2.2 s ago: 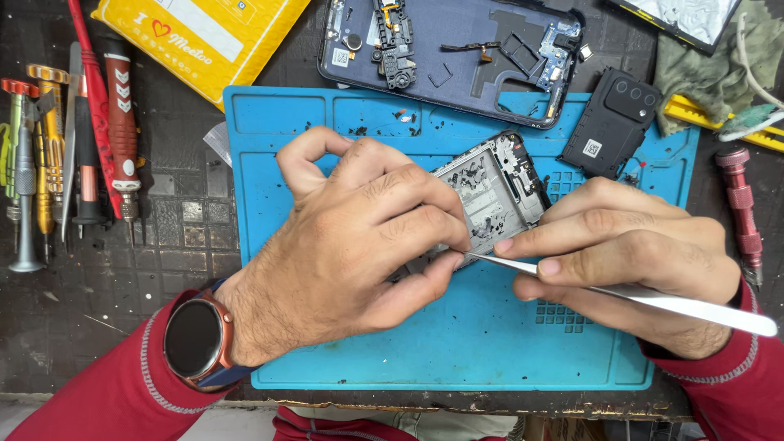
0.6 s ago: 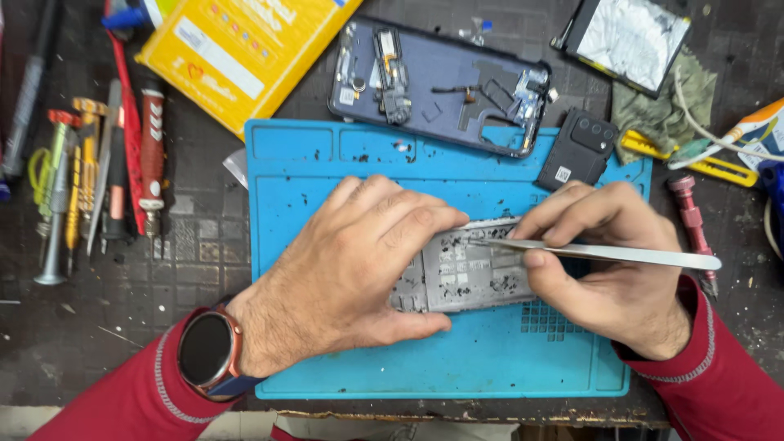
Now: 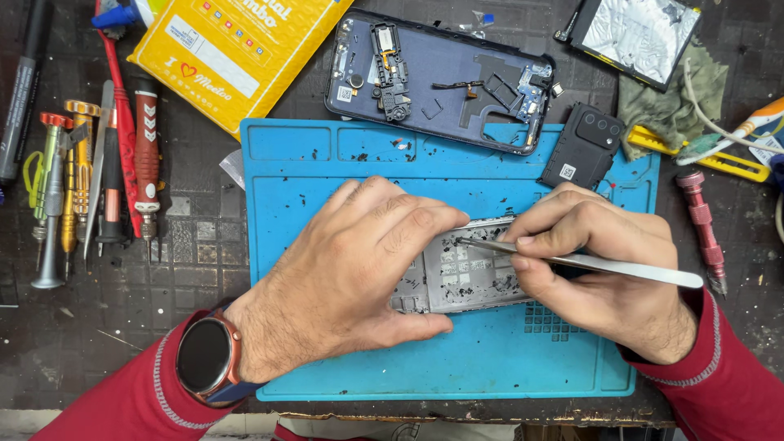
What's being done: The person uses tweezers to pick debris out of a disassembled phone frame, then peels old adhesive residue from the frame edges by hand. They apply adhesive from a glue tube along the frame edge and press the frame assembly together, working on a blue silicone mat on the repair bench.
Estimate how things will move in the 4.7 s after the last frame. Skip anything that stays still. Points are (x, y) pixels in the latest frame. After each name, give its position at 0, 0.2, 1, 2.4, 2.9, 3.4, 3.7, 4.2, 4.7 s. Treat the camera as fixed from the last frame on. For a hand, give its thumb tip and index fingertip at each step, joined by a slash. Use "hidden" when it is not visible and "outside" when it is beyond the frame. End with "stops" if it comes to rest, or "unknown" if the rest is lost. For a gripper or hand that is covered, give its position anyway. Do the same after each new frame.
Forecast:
silver metal tweezers: (581, 261) (576, 265) (583, 265) (576, 271) (588, 256) (578, 269) (568, 274) (587, 265) (583, 257)
right hand: (512, 256)/(539, 251) (509, 261)/(532, 254) (511, 258)/(543, 249) (502, 263)/(538, 255) (506, 254)/(530, 239) (499, 259)/(522, 247) (491, 264)/(513, 251) (499, 263)/(524, 235) (504, 260)/(524, 235)

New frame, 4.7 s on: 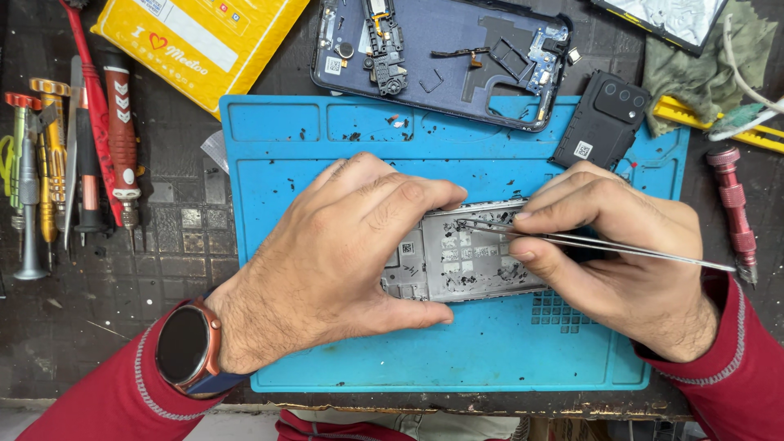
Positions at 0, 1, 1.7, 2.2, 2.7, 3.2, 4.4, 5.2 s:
silver metal tweezers: (597, 244) (619, 227) (641, 218) (642, 240) (670, 198) (662, 193) (658, 255) (659, 235)
left hand: (440, 320)/(454, 196) (450, 254)/(461, 216) (452, 235)/(443, 217) (407, 195)/(390, 198) (303, 179)/(220, 149) (450, 323)/(442, 202) (444, 318)/(440, 208) (444, 317)/(438, 212)
right hand: (511, 247)/(533, 220) (531, 227)/(557, 220) (553, 221)/(580, 212) (544, 227)/(571, 210) (577, 206)/(597, 199) (569, 214)/(588, 202) (562, 257)/(594, 253) (555, 242)/(580, 219)

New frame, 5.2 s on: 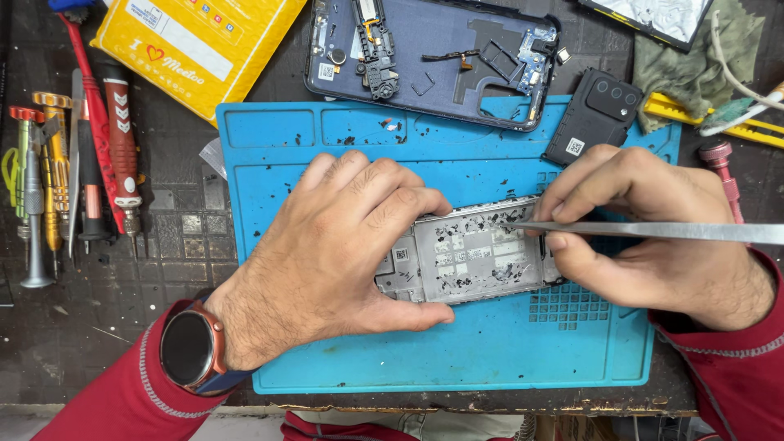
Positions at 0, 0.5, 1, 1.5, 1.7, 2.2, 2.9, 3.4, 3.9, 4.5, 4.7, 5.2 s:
silver metal tweezers: (655, 230) (657, 244) (650, 261) (640, 261) (647, 253) (639, 275) (655, 252) (656, 235) (652, 247) (644, 256) stops
right hand: (552, 240)/(576, 216) (544, 243)/(595, 233) (534, 247)/(582, 231) (531, 239)/(580, 233) (537, 247)/(593, 233) (528, 253)/(578, 244) (533, 243)/(557, 220) (549, 250)/(562, 219) (536, 254)/(549, 224) (537, 249)/(534, 228) (533, 248)/(531, 227) (539, 256)/(536, 235)

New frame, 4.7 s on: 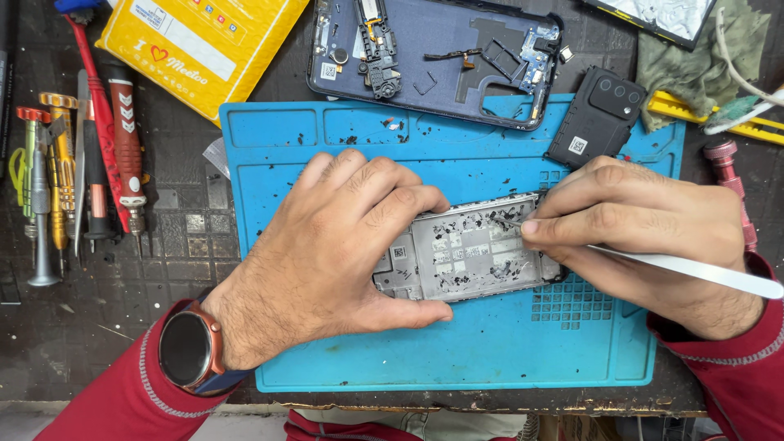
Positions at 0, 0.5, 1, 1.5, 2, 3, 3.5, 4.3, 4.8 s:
silver metal tweezers: (642, 257) (645, 261) (644, 279) (623, 287) (611, 305) (554, 250) (556, 229) (546, 236) (550, 236)
gray phone frame with black edges: (453, 252) (454, 251) (454, 252) (454, 252) (453, 251) (439, 212) (451, 246) (453, 251) (456, 257)
right hand: (536, 247)/(534, 226) (542, 255)/(539, 234) (555, 262)/(534, 253) (553, 275)/(564, 254) (594, 313)/(539, 265) (590, 277)/(522, 245) (565, 251)/(548, 230) (537, 244)/(534, 218) (539, 249)/(546, 222)

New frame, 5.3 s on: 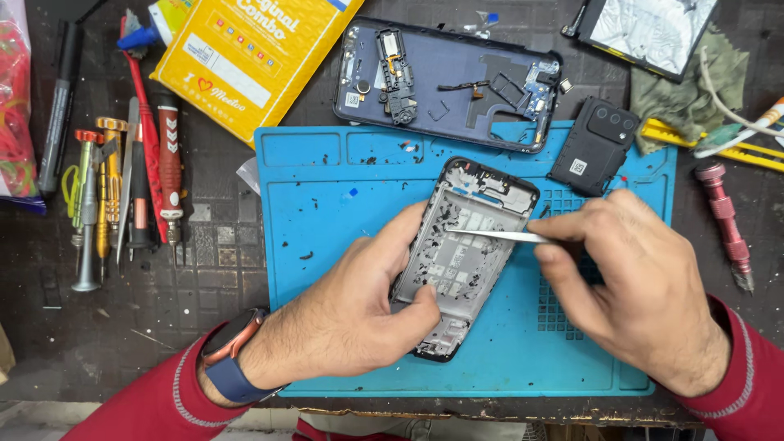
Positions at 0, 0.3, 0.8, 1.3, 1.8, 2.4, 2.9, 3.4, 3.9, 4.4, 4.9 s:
left hand: (438, 291)/(465, 204) (433, 296)/(457, 196) (434, 294)/(458, 195) (436, 294)/(461, 196) (434, 293)/(458, 191) (435, 294)/(457, 190) stops
right hand: (542, 251)/(553, 232) (540, 239)/(561, 233) (541, 237)/(564, 235) (551, 232)/(566, 225) (563, 237)/(562, 235) (543, 246)/(545, 217) (543, 255)/(530, 216) (533, 259)/(547, 236) (556, 246)/(559, 226) (546, 253)/(546, 224) (537, 261)/(548, 234)

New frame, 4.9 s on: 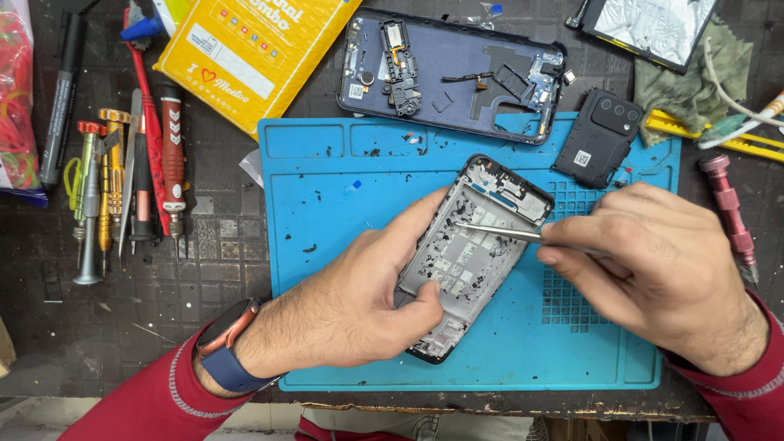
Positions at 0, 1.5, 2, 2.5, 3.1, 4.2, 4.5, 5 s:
silver metal tweezers: (545, 239) (547, 257) (563, 266) (541, 278) (501, 288) (558, 236) (619, 185) (725, 109)
gray phone frame with black edges: (469, 258) (468, 268) (452, 256) stops
left hand: (437, 291)/(464, 179) (437, 293)/(459, 189) (438, 281)/(481, 204) (451, 285)/(465, 264) (438, 311)/(434, 294) (344, 184)/(358, 159) (276, 155)/(291, 112) (268, 118)/(278, 101)
right hand: (540, 255)/(552, 227) (563, 259)/(583, 264) (572, 249)/(599, 261) (535, 292)/(555, 265) (523, 287)/(512, 266) (577, 223)/(572, 204) (632, 182)/(630, 160) (712, 131)/(731, 110)

